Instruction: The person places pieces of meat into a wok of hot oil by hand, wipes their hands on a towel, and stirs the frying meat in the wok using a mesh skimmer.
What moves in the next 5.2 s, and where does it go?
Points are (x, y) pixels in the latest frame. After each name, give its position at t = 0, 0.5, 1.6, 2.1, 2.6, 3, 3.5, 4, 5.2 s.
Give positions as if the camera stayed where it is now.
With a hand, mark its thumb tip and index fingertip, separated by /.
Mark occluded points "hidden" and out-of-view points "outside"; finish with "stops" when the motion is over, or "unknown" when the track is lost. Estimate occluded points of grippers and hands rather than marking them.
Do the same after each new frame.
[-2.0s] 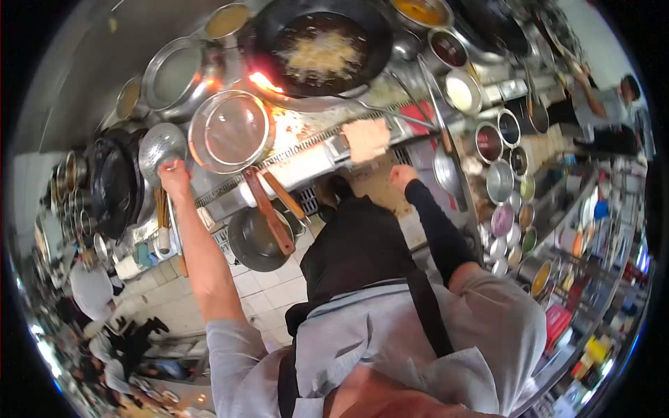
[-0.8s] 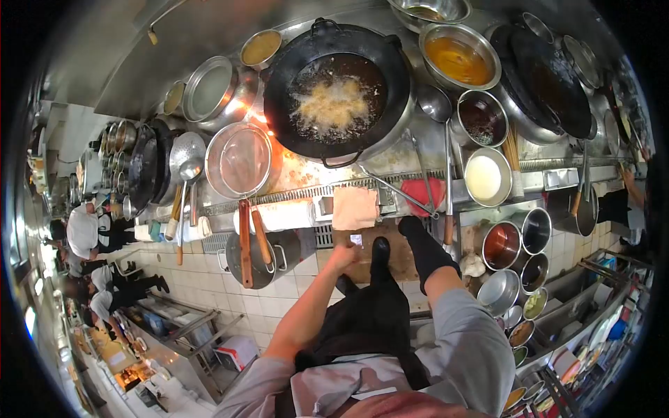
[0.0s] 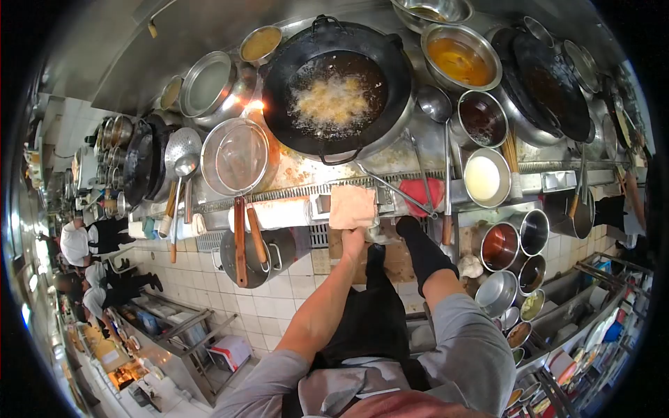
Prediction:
white towel: (373, 232) (356, 243) (325, 250) (350, 233) (347, 238) (347, 246) (346, 241) (343, 239) (353, 232)
left hand: (365, 225)/(365, 223) (344, 235)/(341, 233) (344, 233)/(347, 229) (331, 244)/(328, 242) (338, 238)/(329, 239) (336, 237)/(335, 232) (329, 260)/(335, 242) (331, 265)/(329, 253) (340, 229)/(346, 228)
right hand: (397, 223)/(400, 219) (344, 244)/(343, 249) (337, 225)/(341, 220) (338, 233)/(340, 233) (337, 229)/(338, 225) (346, 235)/(340, 230) (344, 228)/(344, 227) (338, 234)/(335, 232) (347, 232)/(341, 229)

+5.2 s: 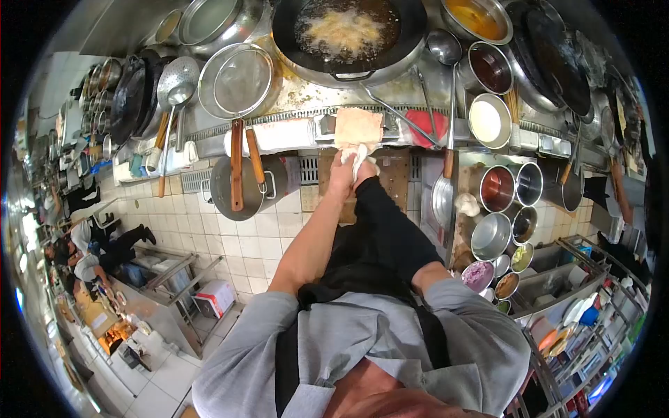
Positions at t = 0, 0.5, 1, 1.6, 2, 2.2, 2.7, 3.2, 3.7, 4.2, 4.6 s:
small mesh skimmer with wooden handle: (240, 83) (240, 83) (240, 83) (234, 85) outside (408, 0) (341, 22) (341, 2) (407, 16) outside outside
left hand: (342, 153)/(347, 153) (310, 153)/(320, 158) (237, 140)/(256, 159) (202, 150)/(208, 154) (233, 172)/(239, 171) (238, 175)/(244, 171) (241, 199)/(252, 196) (289, 252)/(287, 248) (261, 226)/(262, 226) (268, 242)/(270, 242) (267, 241)/(269, 240)
right hand: (350, 156)/(344, 152) (349, 137)/(348, 118) (329, 153)/(324, 161) (263, 157)/(265, 165) (364, 107)/(379, 85) (434, 90)/(439, 79) (419, 85)/(414, 83) (414, 85)/(414, 71) (400, 94)/(405, 93) (363, 60)/(362, 60) (263, 42)/(271, 34)

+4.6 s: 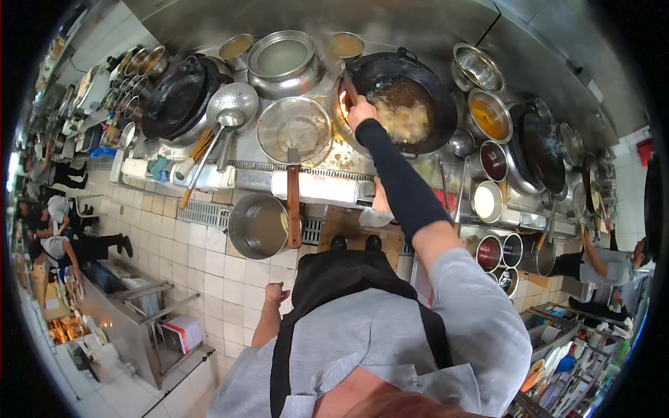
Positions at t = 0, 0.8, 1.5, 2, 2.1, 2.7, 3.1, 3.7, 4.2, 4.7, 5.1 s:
small mesh skimmer with wooden handle: (334, 54) (423, 96) (438, 106) (390, 101) (384, 106) (330, 58) (443, 112) (345, 44) (413, 76) (406, 107) (409, 113)
left hand: (282, 283)/(282, 283) (275, 256)/(276, 255) (284, 278)/(283, 276) (283, 269)/(284, 270) (285, 273)/(286, 274) (283, 277)/(284, 277) (281, 270)/(282, 270) (285, 277)/(285, 278) (287, 279)/(286, 280) (285, 257)/(285, 258) (296, 291)/(294, 289)
right hand: (354, 107)/(359, 102) (445, 169)/(445, 165) (450, 177)/(449, 175) (410, 168)/(409, 167) (409, 169)/(408, 168) (358, 119)/(363, 113) (449, 187)/(452, 182) (367, 122)/(370, 113) (433, 159)/(443, 143) (439, 170)/(436, 164) (449, 189)/(444, 183)

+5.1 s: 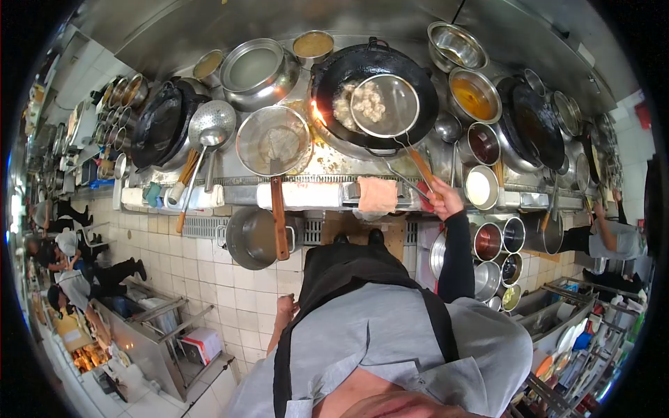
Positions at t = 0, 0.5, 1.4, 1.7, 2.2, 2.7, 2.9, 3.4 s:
small mesh skimmer with wooden handle: (385, 106) (402, 87) (281, 138) stops
left hand: (297, 297)/(295, 295) (289, 282)/(290, 283) (291, 297)/(290, 296) (305, 301)/(302, 299) (311, 295)/(306, 295) (309, 303)/(306, 307) (295, 304)/(291, 308) (265, 295)/(266, 295)
right hand: (433, 182)/(428, 176) (430, 172)/(434, 159) (344, 224)/(347, 231) (398, 239)/(402, 244) (398, 248)/(402, 247) (400, 234)/(402, 240) (401, 237)/(403, 243) (366, 278)/(369, 278)

